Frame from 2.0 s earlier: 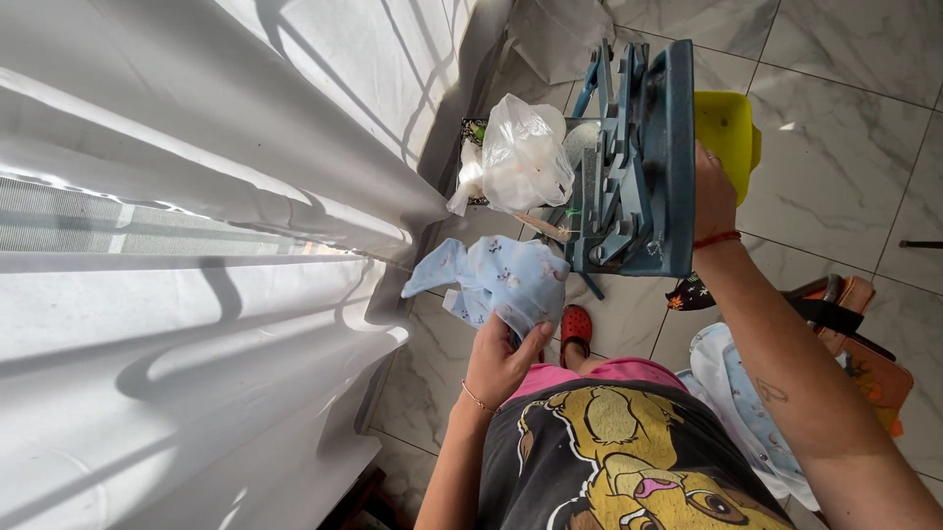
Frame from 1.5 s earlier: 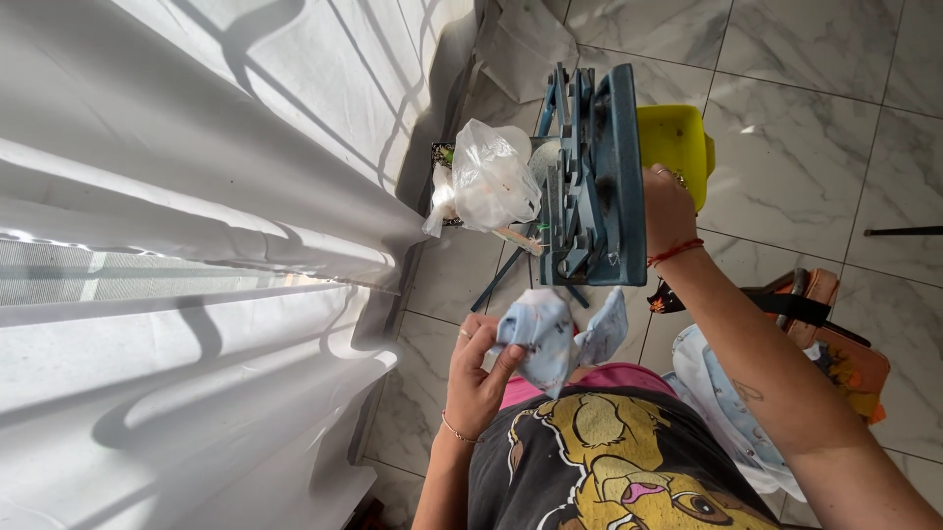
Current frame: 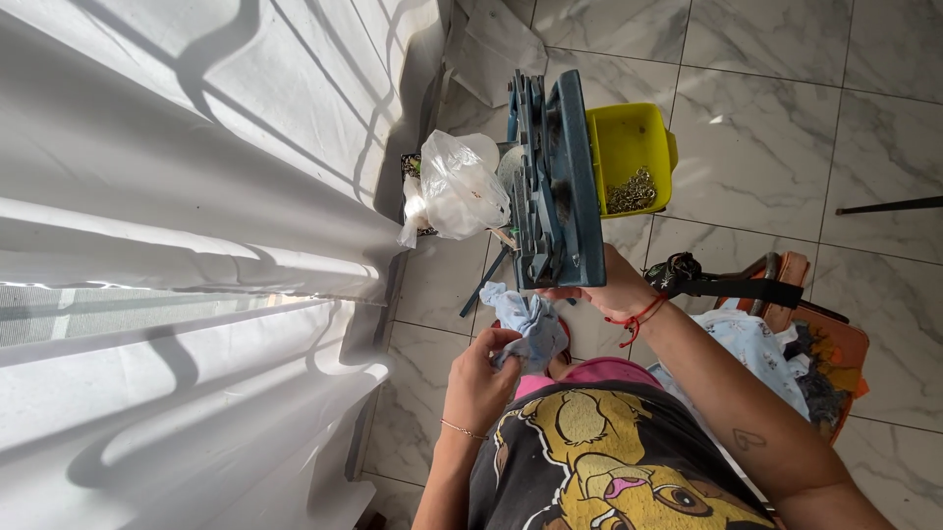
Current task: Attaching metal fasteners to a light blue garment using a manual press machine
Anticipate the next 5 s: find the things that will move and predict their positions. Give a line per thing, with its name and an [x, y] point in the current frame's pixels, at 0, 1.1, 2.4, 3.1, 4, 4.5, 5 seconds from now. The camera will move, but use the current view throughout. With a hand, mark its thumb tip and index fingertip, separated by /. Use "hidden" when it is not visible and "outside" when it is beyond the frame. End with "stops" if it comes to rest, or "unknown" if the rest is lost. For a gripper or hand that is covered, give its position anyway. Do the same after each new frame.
light blue printed baby garment: [526, 324] [527, 325] [525, 324] [533, 330] [531, 315] [515, 288] [506, 275]
left hand: [514, 363]/[518, 339] [519, 354]/[517, 325] [540, 361]/[528, 333] [542, 367]/[535, 358] [515, 291]/[517, 294] [518, 277]/[516, 284] [518, 283]/[514, 287]
right hand: [547, 265]/[537, 258] [622, 187]/[617, 184] [547, 296]/[555, 279] [560, 332]/[564, 339] [529, 275]/[530, 271] [534, 272]/[541, 267] [526, 240]/[533, 238]

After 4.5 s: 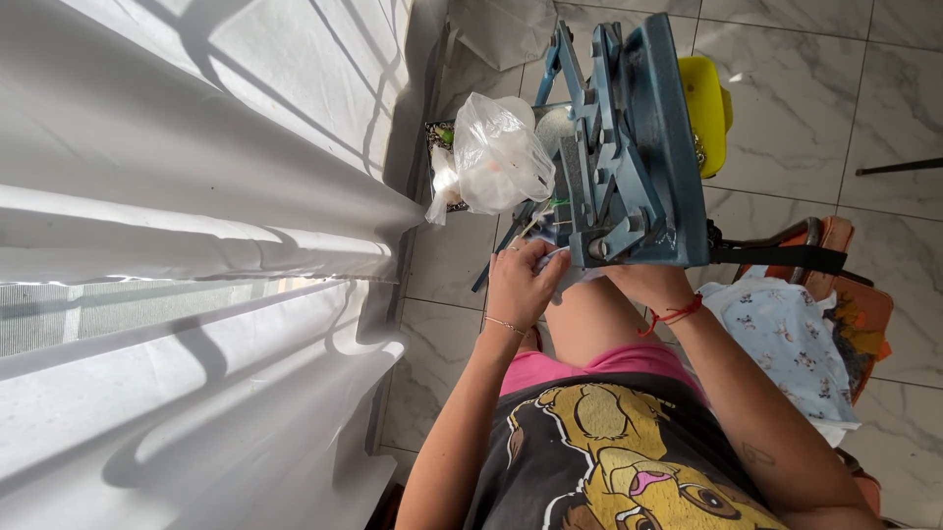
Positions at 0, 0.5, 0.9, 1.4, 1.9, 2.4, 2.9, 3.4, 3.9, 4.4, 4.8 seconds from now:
light blue printed baby garment: [563, 265] [553, 252] [566, 260] [577, 294] [570, 286] [573, 281] [574, 288] [565, 287] [554, 296] [563, 301] [581, 303]
left hand: [564, 253]/[559, 261] [563, 260]/[556, 264] [565, 263]/[561, 262] [606, 295]/[592, 294] [602, 306]/[591, 307] [609, 309]/[593, 310] [608, 307]/[594, 308] [605, 311]/[592, 312] [597, 314]/[583, 314] [602, 331]/[590, 329] [597, 335]/[590, 339]
right hand: [588, 248]/[594, 242] [581, 213]/[586, 211] [588, 253]/[589, 236] [643, 152]/[648, 163] [614, 223]/[626, 235] [674, 145]/[675, 134] [674, 158]/[678, 151] [665, 166]/[663, 168] [584, 253]/[589, 227] [589, 263]/[595, 246] [600, 330]/[599, 325]

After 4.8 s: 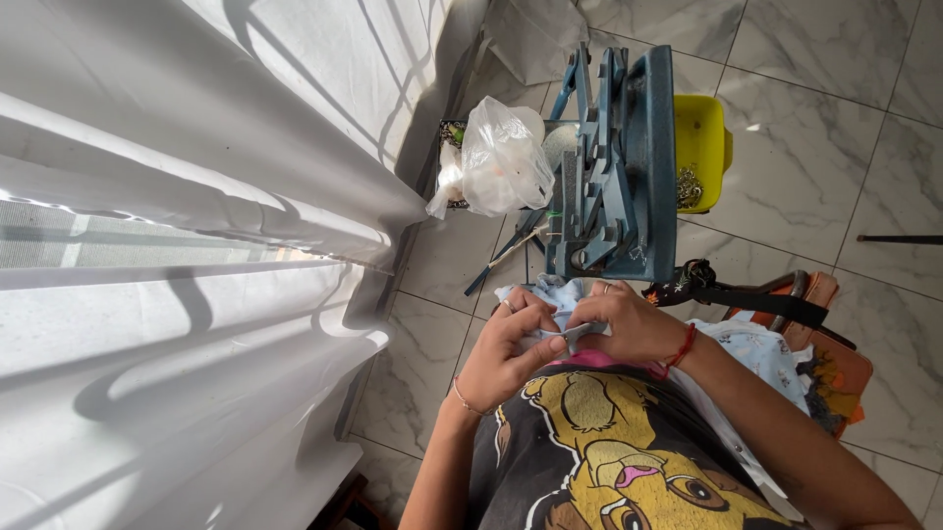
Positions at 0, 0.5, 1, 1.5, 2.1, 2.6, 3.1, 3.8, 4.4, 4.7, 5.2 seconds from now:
light blue printed baby garment: [557, 312] [578, 325] [574, 320] [583, 326] [542, 302] [565, 295] [550, 275] [517, 267] [541, 307] [554, 328] [564, 311]
left hand: [564, 341]/[557, 345] [599, 368]/[576, 317] [569, 348]/[556, 337] [584, 335]/[575, 341] [575, 323]/[571, 317] [562, 279]/[557, 279] [552, 263]/[548, 266] [553, 271]/[549, 267] [471, 306]/[450, 302] [533, 317]/[500, 300] [549, 339]/[554, 336]
right hand: [574, 343]/[574, 337] [579, 345]/[575, 341] [619, 340]/[627, 325] [608, 346]/[613, 324] [584, 335]/[592, 322] [594, 290]/[593, 284] [572, 255]/[571, 251] [562, 251]/[566, 248] [612, 294]/[604, 299] [586, 312]/[574, 310] [593, 319]/[584, 311]

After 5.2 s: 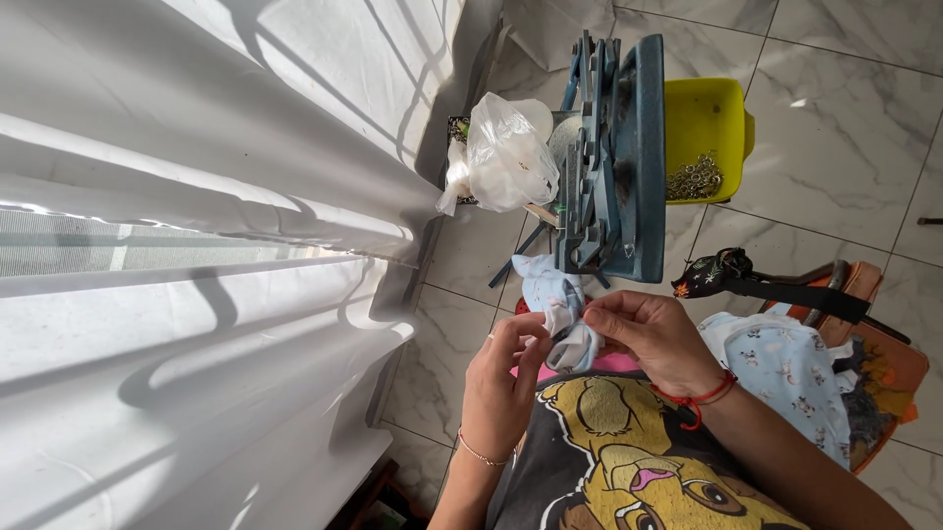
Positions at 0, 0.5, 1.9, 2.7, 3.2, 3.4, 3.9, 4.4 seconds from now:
light blue printed baby garment: [560, 312] [565, 308] [556, 315] [543, 302] [543, 307] [535, 309] [523, 309] [516, 328]
left hand: [540, 341]/[545, 338] [562, 345]/[552, 337] [542, 346]/[539, 343] [542, 344]/[537, 340] [533, 340]/[528, 339] [525, 344]/[522, 343] [513, 346]/[510, 346] [503, 381]/[501, 379]
right hand: [593, 319]/[584, 311] [591, 311]/[580, 306] [597, 246]/[583, 226] [683, 171]/[689, 172] [620, 224]/[617, 220] [599, 233]/[597, 232] [604, 260]/[601, 262] [525, 328]/[529, 330]

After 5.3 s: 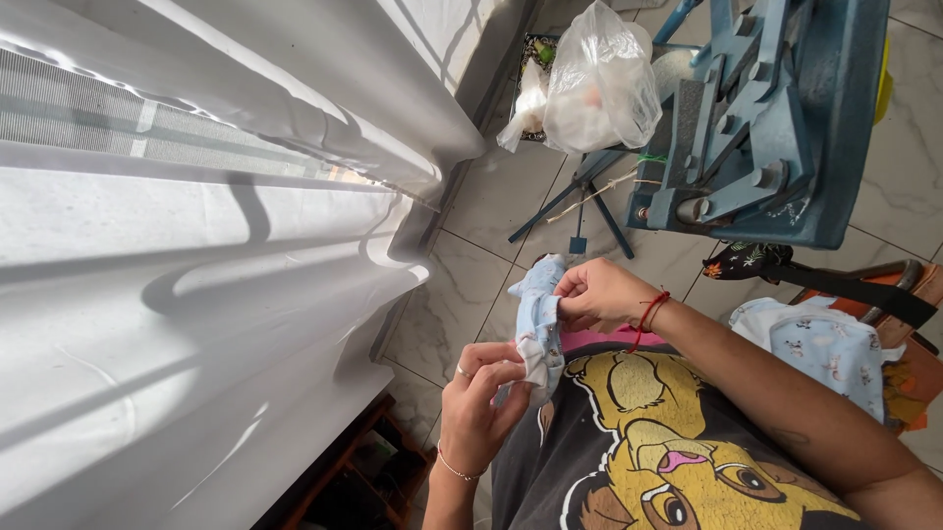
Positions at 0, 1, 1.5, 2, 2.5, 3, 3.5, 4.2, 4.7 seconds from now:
light blue printed baby garment: [538, 324] [534, 303] [531, 311] [540, 293] [544, 297] [541, 286] [648, 311] [643, 236] [626, 235]
left hand: [523, 376]/[522, 379] [525, 356]/[521, 367] [530, 363]/[522, 372] [544, 363]/[535, 374] [528, 373]/[522, 379] [436, 289]/[416, 309] [617, 272]/[616, 274] [637, 217]/[633, 221] [637, 217]/[627, 222]
right hand: [552, 307]/[556, 310] [544, 278]/[548, 266] [546, 306]/[547, 293] [550, 277]/[560, 280] [577, 264]/[576, 265] [573, 264]/[564, 263] [635, 279]/[629, 264] [685, 206]/[676, 194] [677, 231]/[672, 246]

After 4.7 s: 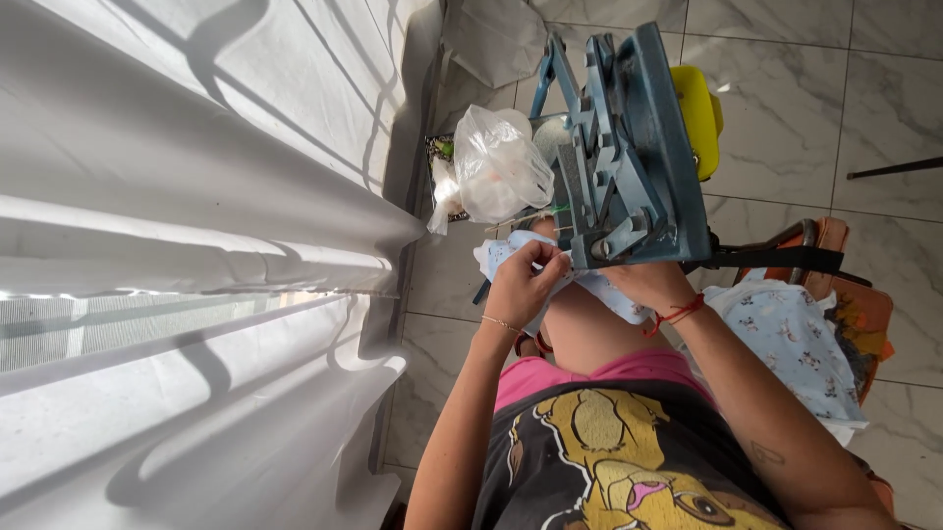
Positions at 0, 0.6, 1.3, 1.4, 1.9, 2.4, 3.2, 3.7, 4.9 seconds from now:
light blue printed baby garment: [563, 274] [562, 269] [630, 310] [624, 319] [611, 302] [634, 329] [616, 312] stops
left hand: [565, 256]/[560, 263] [567, 263]/[562, 266] [602, 297]/[602, 304] [604, 303]/[604, 310] [611, 314]/[607, 324] [633, 333]/[617, 335] [598, 312]/[593, 316] [600, 317]/[591, 315] [584, 305]/[588, 325]
right hand: [604, 257]/[605, 271] [580, 238]/[600, 260] [625, 160]/[633, 170] [631, 160]/[634, 171] [633, 158]/[630, 159] [624, 154]/[625, 153] [607, 219]/[616, 244] [605, 255]/[618, 287] [657, 165]/[657, 160]

